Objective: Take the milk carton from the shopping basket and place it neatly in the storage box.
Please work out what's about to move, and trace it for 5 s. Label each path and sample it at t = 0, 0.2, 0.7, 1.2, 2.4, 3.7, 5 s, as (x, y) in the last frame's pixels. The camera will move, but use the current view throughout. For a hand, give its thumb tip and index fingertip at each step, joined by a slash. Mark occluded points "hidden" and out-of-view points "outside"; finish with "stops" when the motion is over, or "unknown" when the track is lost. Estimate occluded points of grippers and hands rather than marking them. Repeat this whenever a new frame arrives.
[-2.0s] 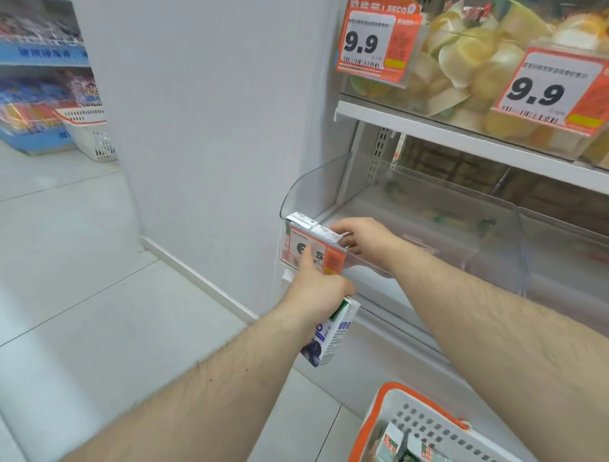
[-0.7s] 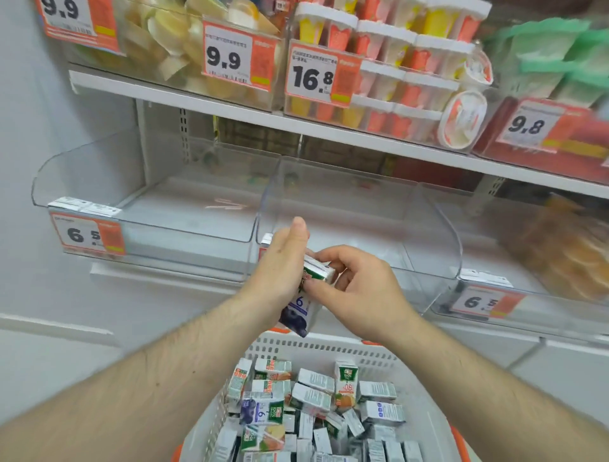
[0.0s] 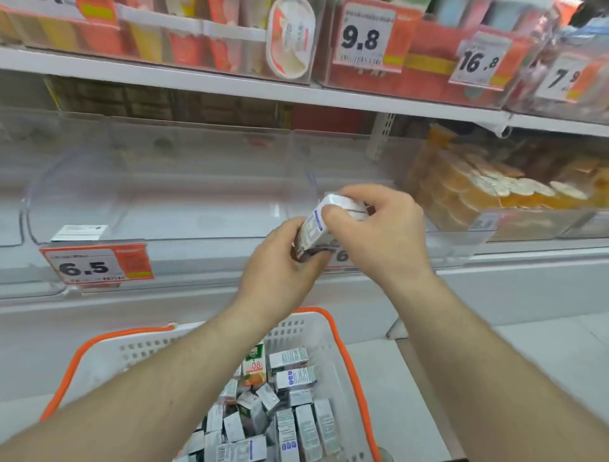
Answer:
white and purple grape drink carton: (325, 227) (407, 180) (398, 222) (391, 234) (391, 239) stops
white and purple grape drink carton: (296, 378) (296, 378) (296, 378) (296, 378) (282, 381) (287, 307) (452, 208)
white and orange drink carton: hidden hidden hidden hidden (228, 374) (229, 351) hidden
left hand: (326, 251)/(321, 223) (342, 270)/(341, 215) (328, 278)/(341, 224) (328, 277)/(341, 221) (221, 382)/(225, 363) (237, 305)/(243, 319) (349, 279)/(350, 222)
right hand: (326, 206)/(325, 205) (417, 163)/(412, 155) (393, 215)/(397, 208) (407, 228)/(396, 236) (280, 384)/(279, 363) (291, 306)/(297, 285) (445, 204)/(475, 175)

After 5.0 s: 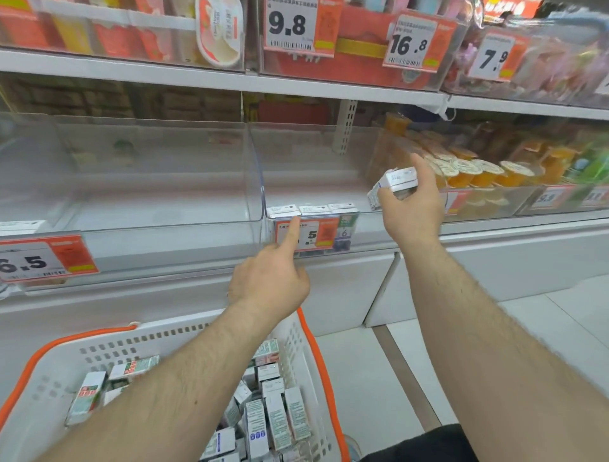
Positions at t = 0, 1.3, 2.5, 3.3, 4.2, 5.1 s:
white and purple grape drink carton: (393, 186) (361, 219) (348, 224) (348, 224) (348, 224) hidden
white and orange drink carton: hidden (268, 287) (95, 256) (87, 232) (61, 238) (61, 238)
white and purple grape drink carton: (96, 428) (96, 428) (96, 428) (96, 428) (96, 428) (132, 415)
left hand: (296, 260)/(293, 204) (247, 229)/(246, 219) (90, 278)/(94, 247) (8, 294)/(6, 220) (19, 300)/outside (128, 426)/(141, 386)
right hand: (385, 182)/(412, 153) (359, 193)/(358, 185) (122, 268)/(114, 244) (115, 234)/(102, 234) (77, 205)/(95, 207) (181, 395)/(181, 375)

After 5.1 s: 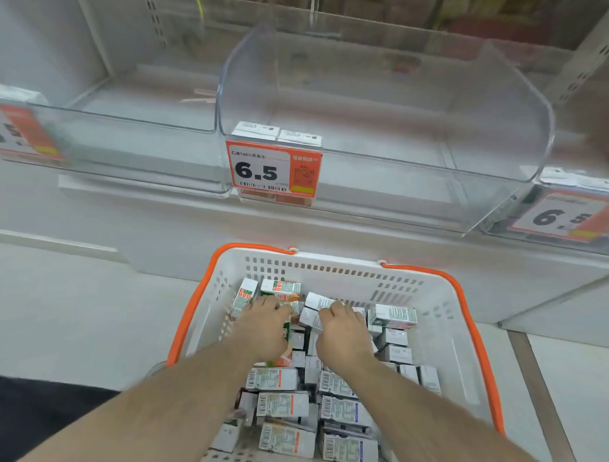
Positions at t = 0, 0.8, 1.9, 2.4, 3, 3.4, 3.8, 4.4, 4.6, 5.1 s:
white and purple grape drink carton: (285, 331) (284, 311) (94, 286) (14, 272) (24, 213) (40, 210) (47, 214) (38, 212) (62, 215) (135, 228)
white and pink peach drink carton: (313, 319) (327, 317) (177, 202) (97, 176) (42, 45) (65, 117) (63, 123) (41, 122) stops
left hand: (281, 339)/(290, 307) (303, 295)/(293, 284) (173, 230)/(193, 204) (102, 204)/(127, 174) (41, 142)/outside (69, 148)/(15, 104) (74, 156)/(8, 111) (46, 140)/(73, 149) (67, 136)/(99, 148) (148, 115)/(191, 144)
right hand: (325, 331)/(323, 311) (324, 324)/(337, 311) (170, 203)/(190, 180) (132, 186)/(132, 126) (66, 64)/(60, 45) (90, 132)/(88, 128) (79, 110)/(77, 133) (54, 54)/(48, 74) (92, 98)/(71, 112) (172, 219)/(174, 191)

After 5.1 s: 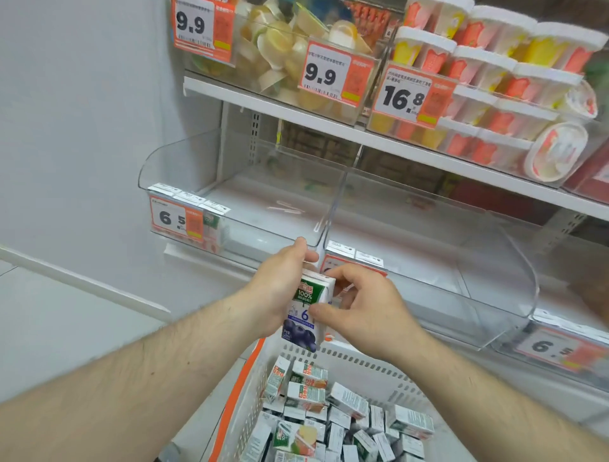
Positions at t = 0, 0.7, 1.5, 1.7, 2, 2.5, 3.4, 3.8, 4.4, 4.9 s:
white and purple grape drink carton: (307, 311) (521, 338) outside outside outside stops
white and orange drink carton: hidden hidden hidden hidden hidden hidden (304, 392) (301, 390) (317, 390) (380, 360)
white and pink peach drink carton: (411, 421) (411, 421) (411, 421) (411, 421) (411, 421) (411, 421) (408, 421) (398, 423) (403, 402) (447, 367)
left hand: (301, 240)/(320, 259) (497, 355)/(500, 332) (539, 363)/(566, 316) (538, 360)/(565, 315) (536, 360)/(564, 314) (521, 376)/(559, 324) (345, 407)/(357, 387) (337, 399)/(346, 373) (318, 393)/(314, 375) (361, 364)/(384, 340)
right hand: (309, 306)/(317, 289) (521, 330)/(524, 294) outside outside outside (595, 353)/outside (423, 427)/(419, 402) (412, 433)/(405, 407) (403, 404)/(406, 389) (448, 368)/(443, 351)

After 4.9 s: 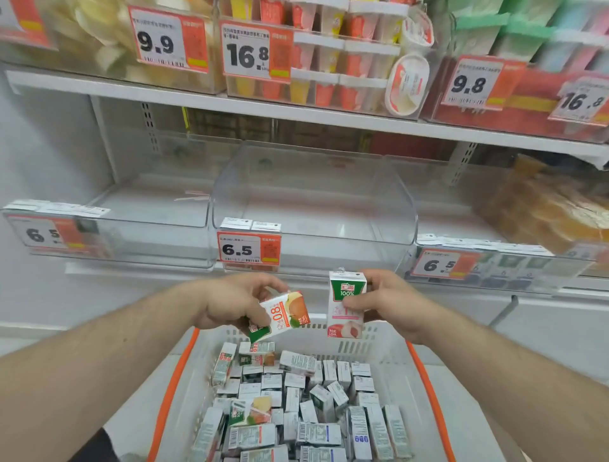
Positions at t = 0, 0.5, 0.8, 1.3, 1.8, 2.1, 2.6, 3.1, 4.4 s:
white and orange drink carton: (279, 316) (256, 283) (236, 304) (182, 328) (88, 318) (73, 287) (101, 295) (103, 284) (291, 238)
white and pink peach drink carton: (346, 305) (335, 292) (311, 291) (263, 292) (155, 247) (112, 182) (123, 226) (125, 235) (125, 235)
left hand: (266, 325)/(289, 297) (259, 243)/(272, 261) (259, 273)/(264, 278) (224, 275)/(221, 296) (156, 267)/(165, 250) (98, 229)/(97, 225) (124, 250)/(121, 235) (100, 220)/(121, 225) (287, 254)/(288, 221)
right hand: (343, 306)/(336, 292) (334, 288)/(328, 280) (308, 290)/(307, 277) (255, 302)/(255, 270) (143, 254)/(141, 228) (108, 187)/(100, 165) (131, 216)/(133, 218) (132, 192)/(133, 204) (299, 230)/(295, 220)

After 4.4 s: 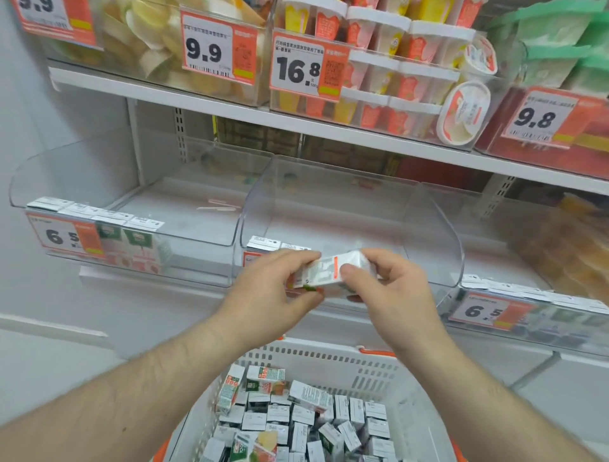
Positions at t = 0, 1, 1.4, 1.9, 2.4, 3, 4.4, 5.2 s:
white and orange drink carton: (254, 446) (254, 446) (254, 446) (254, 446) (272, 416) (300, 371) hidden (464, 348)
white and purple grape drink carton: outside outside outside outside outside (383, 383) (489, 381) outside
left hand: (321, 290)/(324, 250) (279, 297)/(288, 235) (290, 308)/(311, 246) (273, 411)/(278, 401) (282, 457)/(269, 430) (314, 332)/(315, 351) (438, 372)/(438, 342) (516, 342)/(527, 274)
right hand: (343, 267)/(336, 254) (329, 255)/(326, 266) (342, 238)/(343, 239) (345, 427)/(349, 430) outside/(309, 461) (370, 329)/(359, 365) (434, 363)/(454, 304) outside

